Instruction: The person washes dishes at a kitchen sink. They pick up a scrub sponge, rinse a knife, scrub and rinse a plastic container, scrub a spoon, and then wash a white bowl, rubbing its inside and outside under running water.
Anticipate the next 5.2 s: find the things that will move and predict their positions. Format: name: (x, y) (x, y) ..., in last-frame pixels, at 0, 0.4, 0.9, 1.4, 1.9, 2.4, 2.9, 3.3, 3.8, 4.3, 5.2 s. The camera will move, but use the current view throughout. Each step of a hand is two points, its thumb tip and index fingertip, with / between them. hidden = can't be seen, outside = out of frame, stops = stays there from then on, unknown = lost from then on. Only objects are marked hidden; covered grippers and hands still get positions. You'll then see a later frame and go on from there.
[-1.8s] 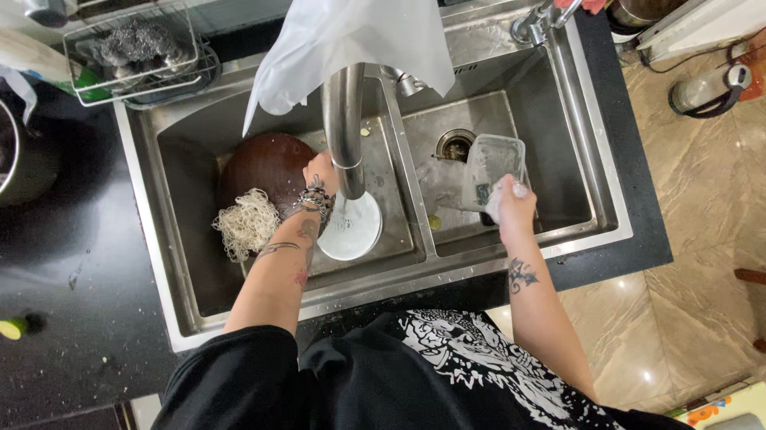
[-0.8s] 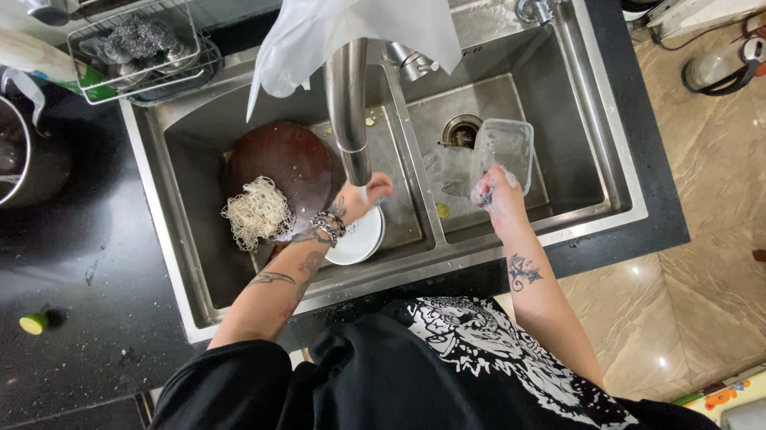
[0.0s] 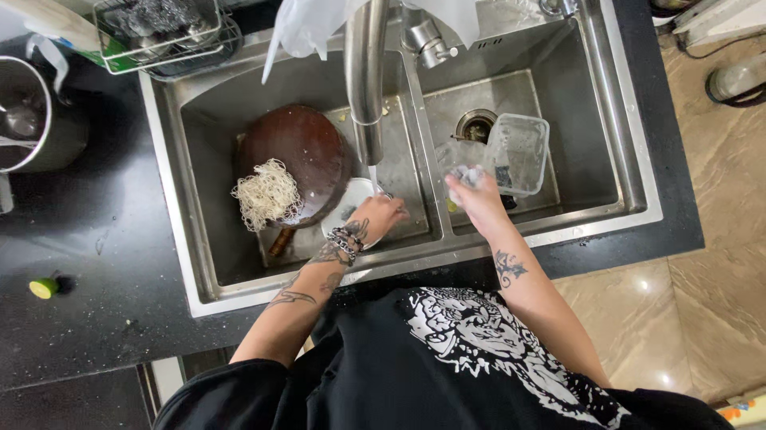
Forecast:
grey scrub sponge: (467, 178) (463, 177) (465, 181) (450, 162) (442, 141) (426, 168) (428, 169) (456, 160) (457, 138) (452, 129) (438, 158)
metal spoon: (381, 189) (384, 191) (403, 184) (430, 173) (426, 159) (374, 182) (371, 211) (409, 164) (436, 142) (431, 143) (407, 176)
white bowl: (352, 210) (353, 211) (388, 188) stops
white bowl: (348, 241) (338, 239) (370, 218) (401, 218) stops
left hand: (406, 215)/(399, 208) (397, 204)/(397, 195) (406, 197)/(410, 199) (439, 229)/(448, 218) (399, 188)/(406, 167) (363, 207)/(368, 216) (356, 232)/(361, 242) (392, 198)/(397, 209) (420, 168)/(422, 170) (413, 170)/(417, 182) (392, 187)/(390, 191)
right hand: (451, 175)/(458, 175) (457, 155)/(458, 175) (463, 160)/(463, 177) (465, 142)/(444, 146) (427, 136)/(421, 130) (428, 154)/(415, 147) (432, 158)/(418, 151) (476, 141)/(465, 153) (467, 124)/(453, 119) (473, 119)/(469, 119) (446, 165)/(436, 155)

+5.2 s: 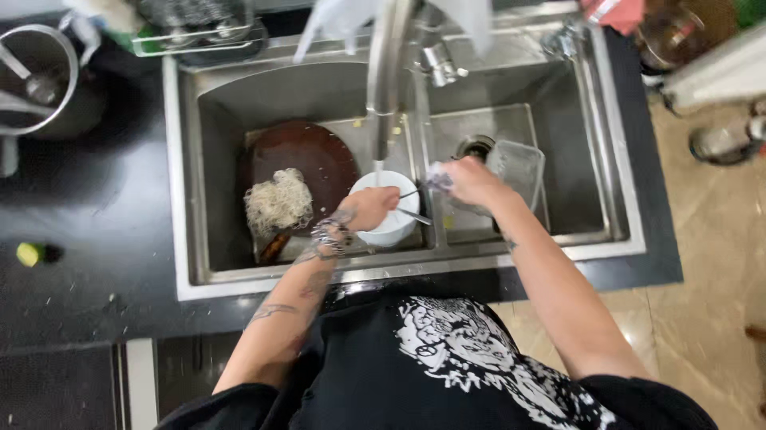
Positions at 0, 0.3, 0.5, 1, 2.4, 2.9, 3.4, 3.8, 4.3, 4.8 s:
grey scrub sponge: (440, 180) (439, 173) (447, 170) (453, 156) (459, 154) (451, 171) (495, 191) (500, 192) (492, 194) (476, 181)
metal spoon: (409, 193) (414, 189) (416, 187) (424, 179) (449, 156) (468, 153) (519, 172) stops
left hand: (394, 202)/(391, 206) (387, 195)/(389, 197) (392, 196)/(392, 201) (405, 189)/(402, 200) (436, 172)/(438, 185) (409, 159)/(418, 162) (409, 164)/(408, 173) (399, 163)/(403, 180) (404, 163)/(394, 180) (372, 187)/(367, 176)
right hand: (448, 188)/(440, 177) (437, 187)/(432, 179) (441, 175)/(447, 178) (444, 166)/(446, 156) (445, 152)/(438, 154) (437, 164)/(424, 166) (497, 177)/(490, 177) (501, 180)/(494, 181) (492, 180)/(487, 182) (476, 167)/(468, 170)

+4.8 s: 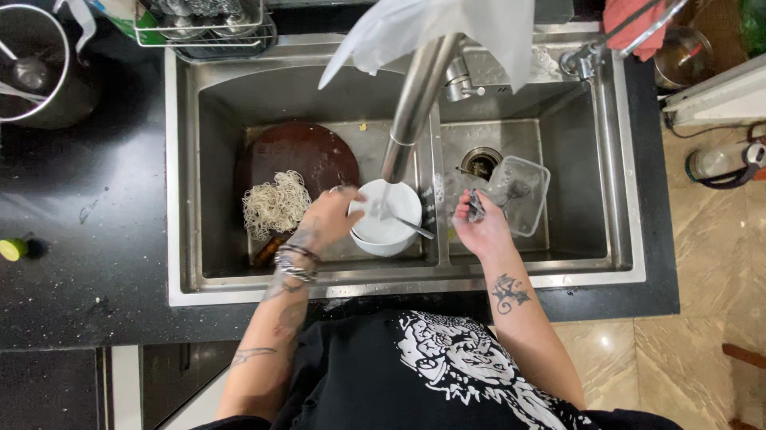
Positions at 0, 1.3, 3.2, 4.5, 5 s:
left hand: (366, 209)/(360, 195) (495, 205)/(494, 151) outside (369, 222)/(363, 207) (370, 219)/(365, 203)
right hand: (476, 191)/(467, 193) (463, 177)/(455, 179) (482, 192)/(474, 195) (468, 183)/(464, 190) (477, 198)/(474, 199)

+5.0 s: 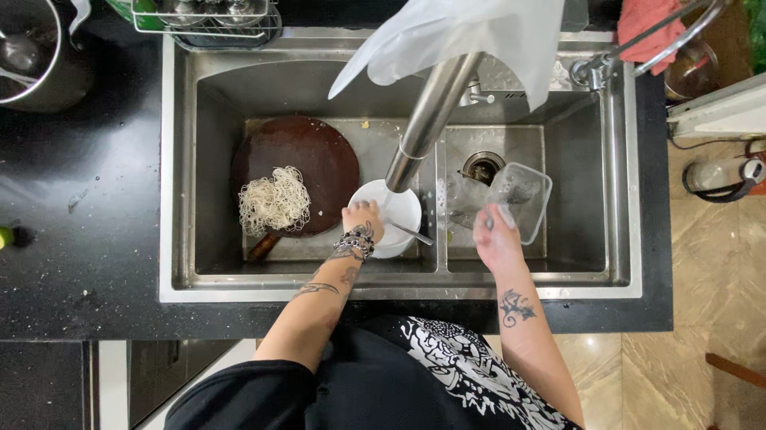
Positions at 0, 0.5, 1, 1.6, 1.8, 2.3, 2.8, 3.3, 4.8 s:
grey scrub sponge: (498, 219) (494, 216) (474, 216) (474, 197) (467, 185) (459, 173) (480, 178) (491, 173) (467, 222)
metal spoon: (408, 232) (409, 223) (406, 204) (442, 189) (461, 190) (448, 183) (451, 207) (438, 199) (454, 231)
left hand: (378, 221)/(373, 205) (398, 224)/(400, 222) (397, 215)/(412, 198) (419, 214)/(426, 201) (432, 213)/(433, 196) (430, 198)/(432, 185) (437, 210)/(441, 201) (413, 211)/(417, 204) (431, 229)/(418, 236)
right hand: (492, 207)/(489, 208) (481, 207)/(483, 210) (476, 204)/(476, 201) (465, 195)/(471, 191) (472, 181)/(473, 181) (477, 180)/(467, 175) (459, 177)/(478, 158) (474, 176)/(495, 169) (470, 221)/(453, 214)

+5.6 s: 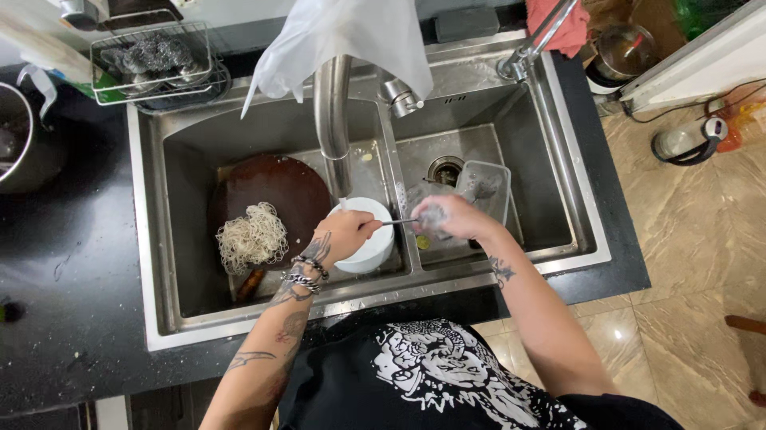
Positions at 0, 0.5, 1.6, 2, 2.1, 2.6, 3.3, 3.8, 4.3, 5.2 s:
grey scrub sponge: (431, 216) (447, 179) (430, 201) (469, 208) (459, 209) (466, 209) (450, 228) (402, 230) (324, 247) (248, 198)
metal spoon: (401, 221) (407, 201) (453, 180) hidden hidden hidden hidden hidden hidden hidden
white bowl: (360, 232) (360, 232) (360, 232) (360, 230) (360, 231) (362, 232) (359, 232) (327, 209) (278, 217) (219, 208)
left hand: (381, 222)/(369, 232) (388, 208)/(384, 225) (408, 171)/(404, 170) (355, 229)/(338, 218) (345, 237)/(324, 226) (336, 243)/(325, 231) (347, 227)/(343, 200) (306, 228)/(294, 198) (258, 228)/(247, 205) (193, 197)/(193, 190)
right hand: (423, 227)/(418, 217) (443, 172)/(433, 171) (428, 198)/(415, 189) (466, 196)/(463, 191) (459, 196)/(455, 190) (464, 197)/(464, 203) (449, 205)/(444, 209) (403, 212)/(400, 229) (310, 234)/(312, 245) (237, 233)/(230, 205)

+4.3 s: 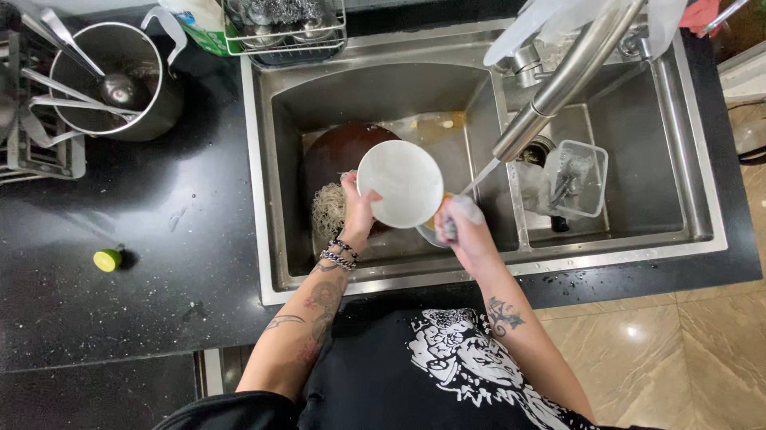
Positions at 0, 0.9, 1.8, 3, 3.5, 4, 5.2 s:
grey scrub sponge: (460, 216) (389, 161) (370, 159) (381, 166) (408, 155) (404, 169) (388, 153)
white bowl: (400, 184) (368, 168) (378, 177) (390, 180) (384, 194) (376, 198) (365, 188)
left hand: (377, 194)/(361, 171) (342, 157)/(332, 150) (334, 174)/(342, 168) (355, 171)/(355, 166) (344, 172)/(353, 169) (365, 189)/(351, 174) (377, 204)/(337, 177)
right hand: (446, 203)/(445, 213) (374, 196)/(371, 167) (360, 187)/(352, 162) (371, 163)/(381, 153) (397, 181)/(397, 163) (397, 177)/(408, 161) (389, 169)/(414, 167)

